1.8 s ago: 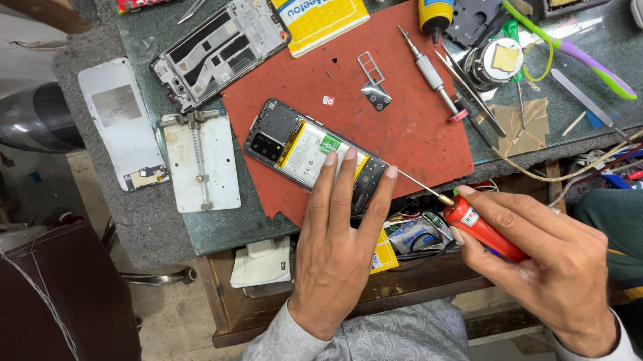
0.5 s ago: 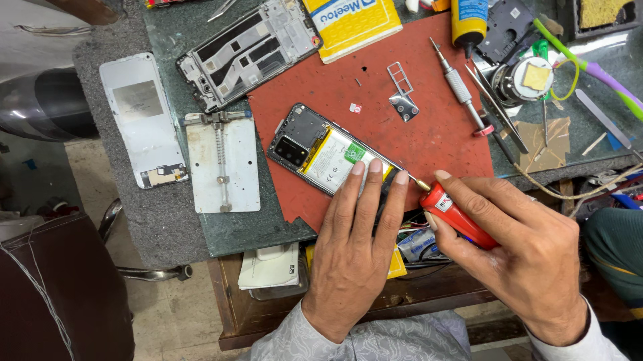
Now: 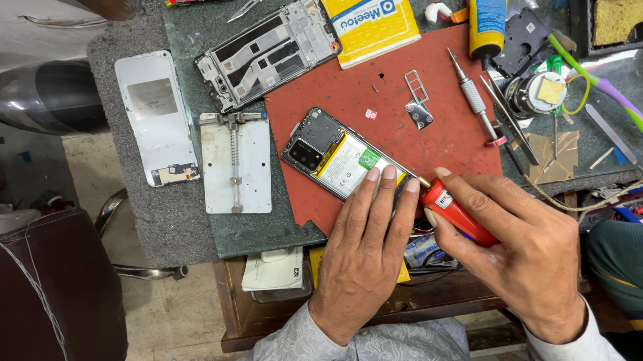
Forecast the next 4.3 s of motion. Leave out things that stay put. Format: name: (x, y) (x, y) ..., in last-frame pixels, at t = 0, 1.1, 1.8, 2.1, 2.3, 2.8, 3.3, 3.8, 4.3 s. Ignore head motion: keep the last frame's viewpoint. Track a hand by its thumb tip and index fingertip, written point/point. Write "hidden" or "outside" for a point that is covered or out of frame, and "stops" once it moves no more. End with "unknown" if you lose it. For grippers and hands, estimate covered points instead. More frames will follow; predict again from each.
red rotary tool with metal rod: (458, 214) (441, 193) (408, 291) (425, 294) (437, 223) (404, 193) (400, 199) (397, 203) (404, 240)
left hand: (399, 227)/(412, 183) (397, 229)/(402, 181) (306, 241)/(311, 234) (168, 267)/(150, 281) (123, 274)/(153, 286) (176, 245)/(144, 247) (191, 242)/(159, 236) (195, 240)/(170, 235) (246, 246)/(229, 224)
right hand: (437, 216)/(447, 172) (421, 195)/(424, 150) (390, 301)/(388, 252) (405, 302)/(405, 253) (414, 219)/(426, 183) (383, 193)/(390, 155) (377, 200)/(384, 160) (376, 206)/(382, 170) (388, 244)/(389, 198)

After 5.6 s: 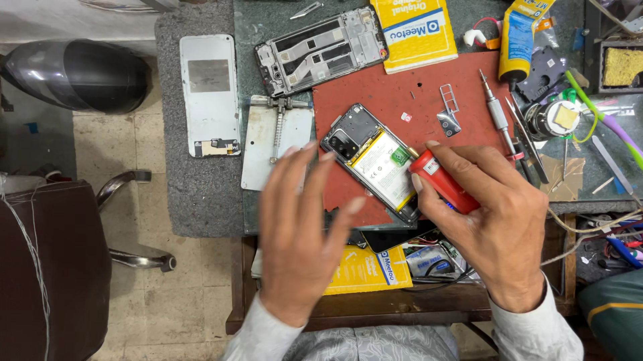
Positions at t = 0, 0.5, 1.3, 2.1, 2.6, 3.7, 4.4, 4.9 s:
red rotary tool with metal rod: (443, 182) (444, 181) (461, 199) (479, 216) (451, 185) (430, 189) (424, 191) (419, 214)
left hand: (359, 203)/(323, 157) (392, 179)/(383, 124) (391, 181)/(365, 134) (387, 182)/(357, 151) (389, 183)/(356, 153) (388, 184)/(340, 144) (381, 190)/(304, 128) (344, 203)/(288, 153)
right hand: (421, 181)/(434, 146) (423, 182)/(436, 145) (441, 198)/(456, 164) (456, 213)/(473, 177) (431, 187)/(445, 147) (408, 194)/(419, 156) (403, 198)/(412, 159) (399, 214)/(408, 178)

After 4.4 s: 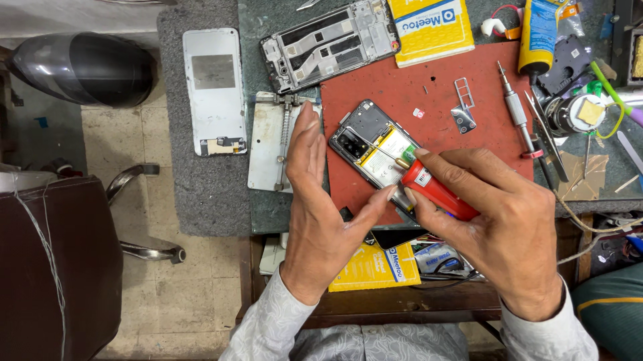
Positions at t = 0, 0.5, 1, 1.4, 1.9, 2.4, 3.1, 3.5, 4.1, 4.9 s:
red rotary tool with metal rod: (438, 192) (432, 215) (409, 287) (452, 273) (423, 219) (432, 228) (460, 255) (448, 283) (448, 274) (446, 244)
left hand: (393, 189)/(314, 128) (355, 203)/(297, 153) (323, 229)/(325, 223) (121, 248)/(121, 262) (178, 241)/(149, 239) (192, 237)/(167, 231) (199, 237)/(185, 232) (291, 254)/(285, 235) (150, 249)/(157, 259) (169, 240)/(178, 249)
right hand: (416, 198)/(426, 158) (411, 215)/(422, 178) (388, 292)/(395, 251) (430, 275)/(446, 236) (405, 220)/(413, 187) (415, 228)/(422, 192) (442, 253)/(451, 216) (425, 283)/(437, 245) (427, 274)/(437, 238) (429, 242)/(437, 208)

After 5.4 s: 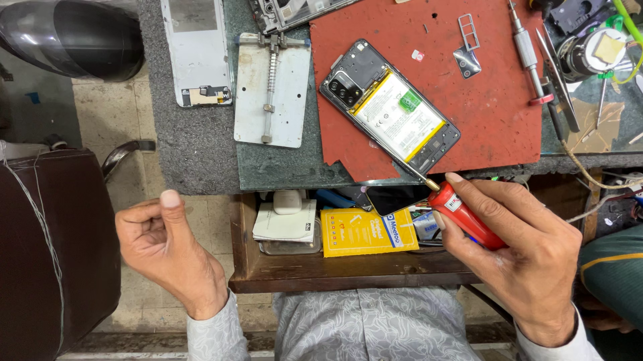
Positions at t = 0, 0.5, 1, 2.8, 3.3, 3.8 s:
red rotary tool with metal rod: (466, 217) (478, 227) (487, 240) (513, 252) (514, 249) (511, 244)
left hand: (168, 194)/(165, 213) (158, 196)/(155, 202) (358, 235)/(352, 230) outside outside outside
right hand: (447, 217)/(458, 177) (458, 227)/(471, 188) (467, 238)/(482, 200) (491, 245)/(521, 212) (491, 244)/(522, 211) (490, 240)/(521, 207)

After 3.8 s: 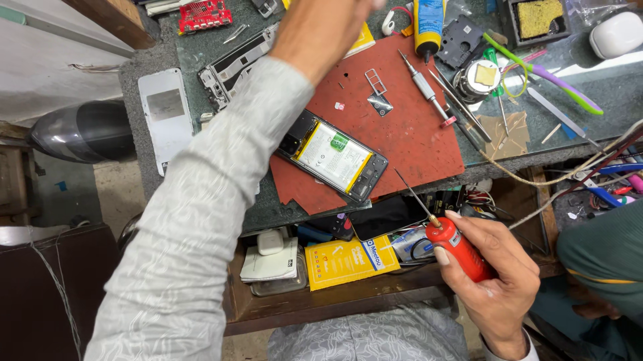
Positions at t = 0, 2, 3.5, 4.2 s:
red rotary tool with metal rod: (457, 249) (445, 253) (397, 266) (386, 284)
left hand: (378, 4)/outside (252, 356)/(204, 317) (240, 248)/(235, 226) (268, 232)/(274, 225)
right hand: (440, 248)/(457, 214) (429, 257)/(438, 221) (379, 272)/(384, 233) (376, 293)/(372, 252)

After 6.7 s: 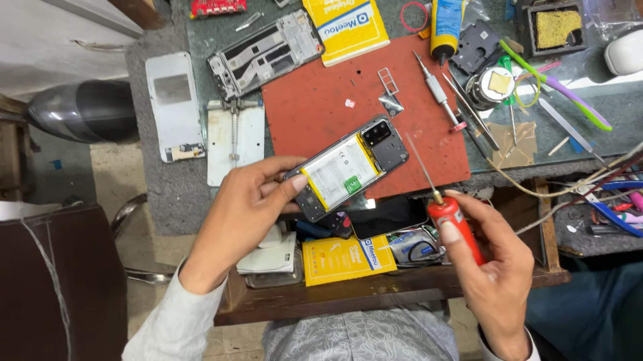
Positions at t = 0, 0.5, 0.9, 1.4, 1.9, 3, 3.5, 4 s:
red rotary tool with metal rod: (455, 231) (443, 216) (438, 210) (437, 204) (439, 210) (452, 230) (450, 236) (447, 245)
left hand: (305, 178)/(313, 164) (327, 172)/(316, 131) (370, 177)/(402, 129) (369, 177)/(406, 130) (370, 178)/(408, 136) (360, 186)/(418, 149) (377, 185)/(419, 156) (377, 188)/(420, 159)
right hand: (448, 226)/(454, 197) (426, 209)/(442, 182) (419, 205)/(437, 175) (418, 200)/(435, 166) (421, 205)/(438, 171) (435, 226)/(457, 194) (434, 233)/(454, 201) (429, 240)/(450, 210)

